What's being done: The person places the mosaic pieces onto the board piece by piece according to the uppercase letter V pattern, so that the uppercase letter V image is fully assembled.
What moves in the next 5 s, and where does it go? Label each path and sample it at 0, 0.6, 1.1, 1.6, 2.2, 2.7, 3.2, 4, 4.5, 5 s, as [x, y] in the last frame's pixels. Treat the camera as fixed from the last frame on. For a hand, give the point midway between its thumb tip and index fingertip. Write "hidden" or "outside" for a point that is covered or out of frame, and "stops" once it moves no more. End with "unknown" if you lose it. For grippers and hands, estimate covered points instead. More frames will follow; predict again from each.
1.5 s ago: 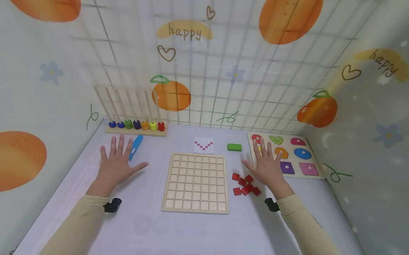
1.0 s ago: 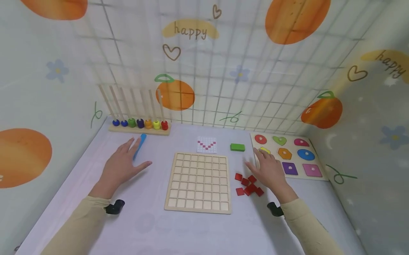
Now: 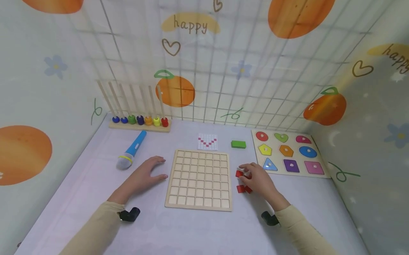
red square mosaic tile: [239, 174] [239, 174] [239, 174] [238, 174] [237, 172] [231, 173] [223, 178] [207, 186] [200, 191] [199, 192]
left hand: [165, 168] [172, 173] [173, 174] unknown
right hand: [238, 173] [237, 175] [238, 175] [237, 173] [235, 171] [229, 173] [221, 177] [205, 185] [199, 190] [198, 193]

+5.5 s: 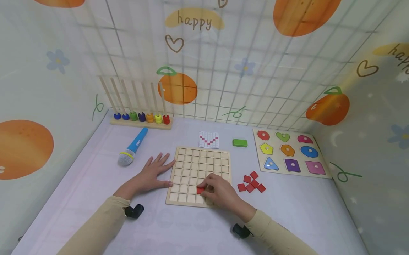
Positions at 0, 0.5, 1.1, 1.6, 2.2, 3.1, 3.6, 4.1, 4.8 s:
right hand: [198, 191] [199, 191] [201, 187] [210, 184] [231, 180] [238, 187] [238, 187] [237, 184] [237, 183]

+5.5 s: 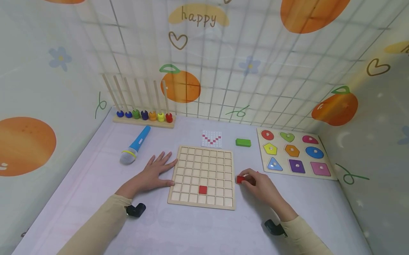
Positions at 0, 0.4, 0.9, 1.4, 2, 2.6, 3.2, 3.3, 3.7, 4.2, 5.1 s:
red square mosaic tile: [241, 179] [235, 178] [224, 178] [210, 179] [199, 180] [195, 180] stops
right hand: [239, 180] [234, 178] [222, 180] [209, 180] [198, 180] [194, 180] [194, 181] [194, 181] [193, 181] [195, 179] [210, 179]

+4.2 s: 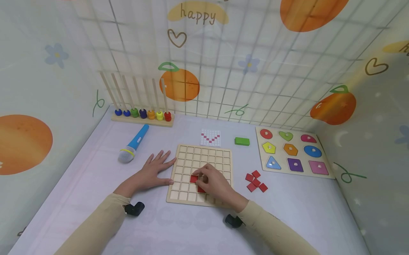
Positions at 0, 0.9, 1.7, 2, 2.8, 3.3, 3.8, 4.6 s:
right hand: [193, 178] [208, 178] [234, 173] [241, 173] [246, 175] stops

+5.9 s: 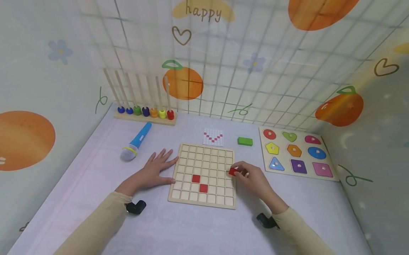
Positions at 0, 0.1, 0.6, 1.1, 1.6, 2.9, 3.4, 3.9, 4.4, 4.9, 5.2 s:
red square mosaic tile: [233, 171] [231, 171] [221, 171] [210, 170] [201, 170] [189, 169] stops
right hand: [231, 171] [230, 170] [219, 171] [208, 171] [198, 170] [188, 169] [188, 169] [188, 170] [189, 168] [197, 168] [204, 170]

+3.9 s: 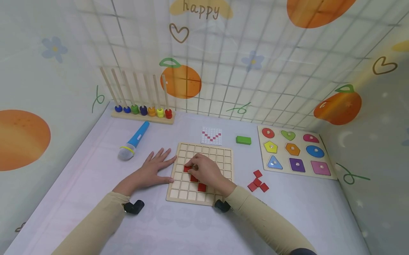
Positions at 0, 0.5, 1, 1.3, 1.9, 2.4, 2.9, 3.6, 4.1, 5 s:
red square mosaic tile: [252, 186] [252, 186] [252, 186] [252, 186] [252, 186] [252, 186] [252, 186] [249, 186] [248, 185] [240, 176]
right hand: [186, 169] [187, 168] [195, 167] [202, 169] [221, 174] [240, 178] [247, 184] [246, 186] [246, 186] [238, 175]

